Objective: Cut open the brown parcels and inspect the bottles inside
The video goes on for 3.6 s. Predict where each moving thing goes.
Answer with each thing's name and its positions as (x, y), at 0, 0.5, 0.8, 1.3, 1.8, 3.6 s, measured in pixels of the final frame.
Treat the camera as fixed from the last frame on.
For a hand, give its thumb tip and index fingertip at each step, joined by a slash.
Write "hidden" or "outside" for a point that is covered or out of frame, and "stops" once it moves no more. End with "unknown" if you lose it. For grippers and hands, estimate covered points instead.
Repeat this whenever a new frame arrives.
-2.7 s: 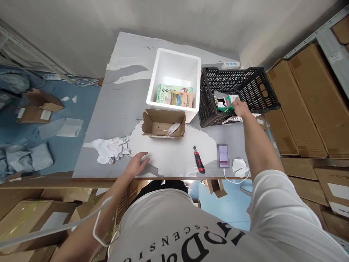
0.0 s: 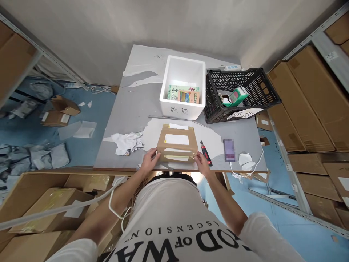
red and black utility knife: (206, 153) (206, 153) (206, 153) (205, 150) (176, 143) (207, 152)
left hand: (160, 154)/(161, 149) (169, 142)/(162, 139) (168, 148)/(162, 144) (169, 151)/(167, 150) (168, 160)/(170, 151) (166, 162)/(167, 152)
right hand: (194, 157)/(193, 154) (196, 143)/(196, 148) (194, 149)/(194, 154) (205, 157)/(209, 150) (180, 148)/(168, 145) (188, 145)/(194, 138)

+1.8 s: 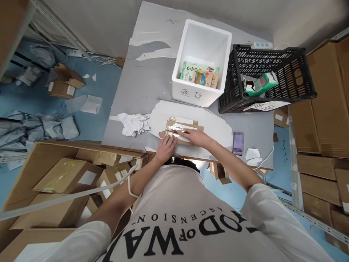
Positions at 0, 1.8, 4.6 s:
small brown cardboard box: (182, 131) (183, 132) (212, 173)
red and black utility knife: (185, 131) (214, 142) (214, 142)
left hand: (175, 147)/(177, 138) (173, 149)/(175, 139) (211, 163)/(209, 161)
right hand: (189, 137)/(176, 132) (197, 134)/(204, 127) (219, 171)/(222, 167)

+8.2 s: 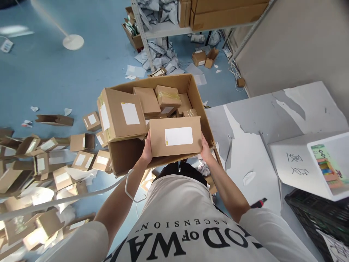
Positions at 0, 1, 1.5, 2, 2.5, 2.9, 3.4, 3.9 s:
larger brown parcel with white labels: (176, 137) (272, 178) (266, 181) (260, 177) (267, 181) (262, 176) (265, 178) (263, 176)
left hand: (145, 138)/(154, 128) (265, 154)/(264, 151) (264, 159)/(262, 157) (240, 165)/(239, 161) (260, 159)/(247, 158) (248, 160)/(245, 156) (256, 159)/(246, 158) (256, 154)/(246, 156)

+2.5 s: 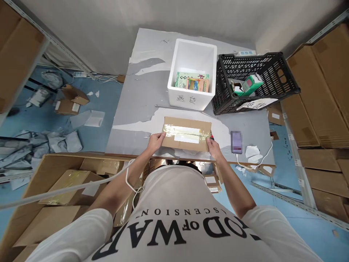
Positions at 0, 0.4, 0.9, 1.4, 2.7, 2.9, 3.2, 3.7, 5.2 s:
red and black utility knife: (212, 137) (212, 137) (212, 137) (212, 137) (212, 137) (212, 137) (212, 137) (212, 137) (221, 137)
larger brown parcel with white labels: (187, 135) (186, 133) (186, 134) (185, 132) (185, 131) (185, 129) (184, 133) (184, 130) (186, 125)
left hand: (165, 133)/(163, 141) (164, 142)/(165, 137) (164, 136)/(165, 140) (162, 131)/(164, 137) (164, 142)/(164, 135) (166, 142)/(166, 139) (163, 130)/(163, 132) (163, 129)/(166, 132) (177, 140)/(179, 133)
right hand: (207, 138)/(204, 143) (205, 145)/(205, 139) (206, 139)/(204, 139) (209, 136)/(202, 138) (203, 145)/(203, 139) (200, 146)/(201, 140) (205, 137)/(204, 139) (208, 132)/(203, 135) (219, 138)/(220, 133)

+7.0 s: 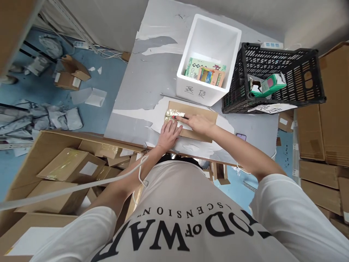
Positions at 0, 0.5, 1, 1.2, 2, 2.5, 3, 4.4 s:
red and black utility knife: (183, 118) (190, 120) (224, 130) (232, 133) (223, 135) (222, 140) (222, 149) (222, 124)
left hand: (177, 139)/(182, 127) (176, 138)/(182, 128) (176, 138)/(182, 127) (176, 139)/(182, 127) (187, 138)/(185, 114) (186, 138)/(185, 114) (186, 138)/(185, 116) (169, 136)/(168, 129)
right hand: (189, 122)/(176, 117) (198, 124)/(184, 120) (238, 136)/(219, 129) (244, 141)/(229, 130) (222, 141)/(224, 132) (222, 146)/(223, 135) (221, 156)/(220, 144) (222, 124)/(222, 124)

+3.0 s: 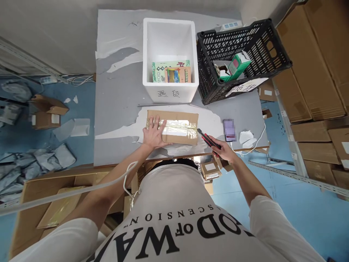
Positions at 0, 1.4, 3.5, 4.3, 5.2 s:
red and black utility knife: (210, 140) (202, 118) (193, 116) (199, 135) (215, 139)
larger brown parcel with white labels: (172, 128) (176, 129) (165, 128) (165, 130) (166, 132)
left hand: (172, 142)/(165, 120) (153, 146)/(153, 139) (143, 140)/(136, 132) (169, 147)/(160, 122) (169, 150)/(162, 124)
right hand: (210, 148)/(207, 137) (203, 117)/(204, 116) (194, 117)/(193, 114) (201, 143)/(199, 131) (211, 145)/(216, 135)

